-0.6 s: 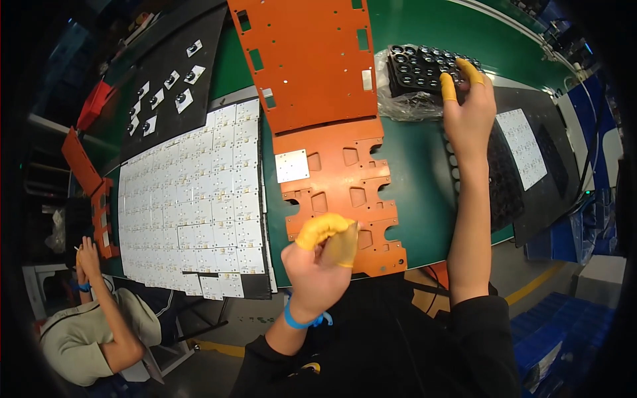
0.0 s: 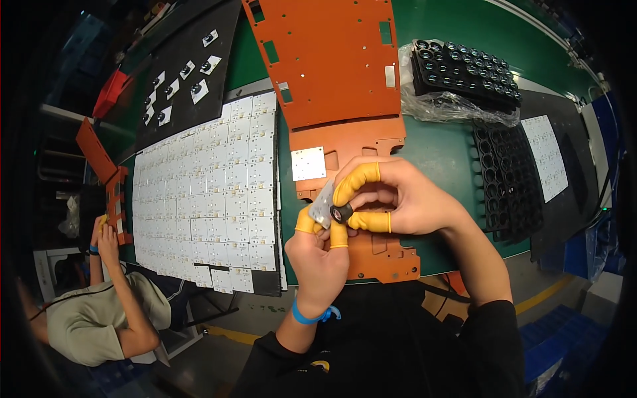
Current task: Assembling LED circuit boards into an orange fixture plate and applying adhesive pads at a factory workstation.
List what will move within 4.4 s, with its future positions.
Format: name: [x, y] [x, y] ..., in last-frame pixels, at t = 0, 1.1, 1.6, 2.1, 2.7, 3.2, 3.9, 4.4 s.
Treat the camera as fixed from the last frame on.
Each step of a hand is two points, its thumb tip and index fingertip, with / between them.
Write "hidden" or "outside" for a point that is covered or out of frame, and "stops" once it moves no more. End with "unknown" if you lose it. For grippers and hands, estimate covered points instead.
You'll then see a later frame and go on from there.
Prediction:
small white LED circuit board: [321, 206] [324, 196] [330, 197] [326, 224] [332, 242] [328, 234] [389, 155] [386, 157]
round black lens: [341, 213] [336, 198] [345, 201] [354, 218] hidden hidden hidden hidden
left hand: [343, 218]/[336, 202] [331, 222]/[321, 201] [342, 224]/[335, 201] [360, 226]/[341, 207] [358, 220]/[349, 207] [346, 229]/[350, 213] [359, 226]/[355, 207] [357, 235]/[353, 218]
right hand: [354, 226]/[343, 207] [345, 215]/[349, 197] [354, 210]/[348, 191] [362, 227]/[362, 208] [385, 198]/[383, 194] [361, 223]/[357, 213] [405, 157]/[415, 164] [425, 106]/[432, 113]

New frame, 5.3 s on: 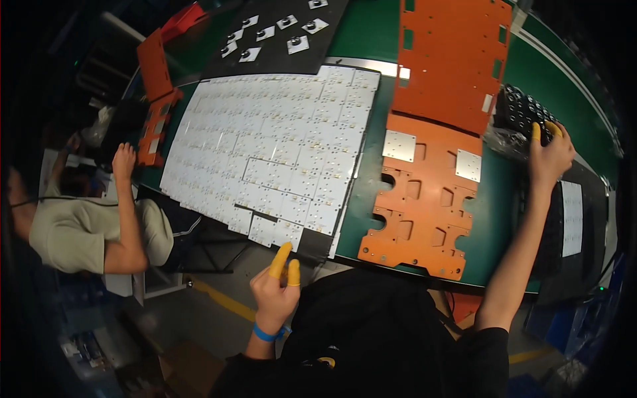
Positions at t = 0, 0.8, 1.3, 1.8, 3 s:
small white LED circuit board: [288, 235] [290, 259] [374, 210] [394, 191] [401, 193]
round black lens: hidden hidden [430, 190] [408, 203] [402, 204]
left hand: [293, 263]/[289, 245] [290, 274]/[285, 265] [363, 224]/[348, 200] [380, 209]/[378, 186] [396, 214]/[389, 187]
right hand: [540, 125]/[550, 121] [547, 131]/[548, 114] [434, 208]/[433, 178] [412, 222]/[416, 197] [404, 225]/[413, 196]

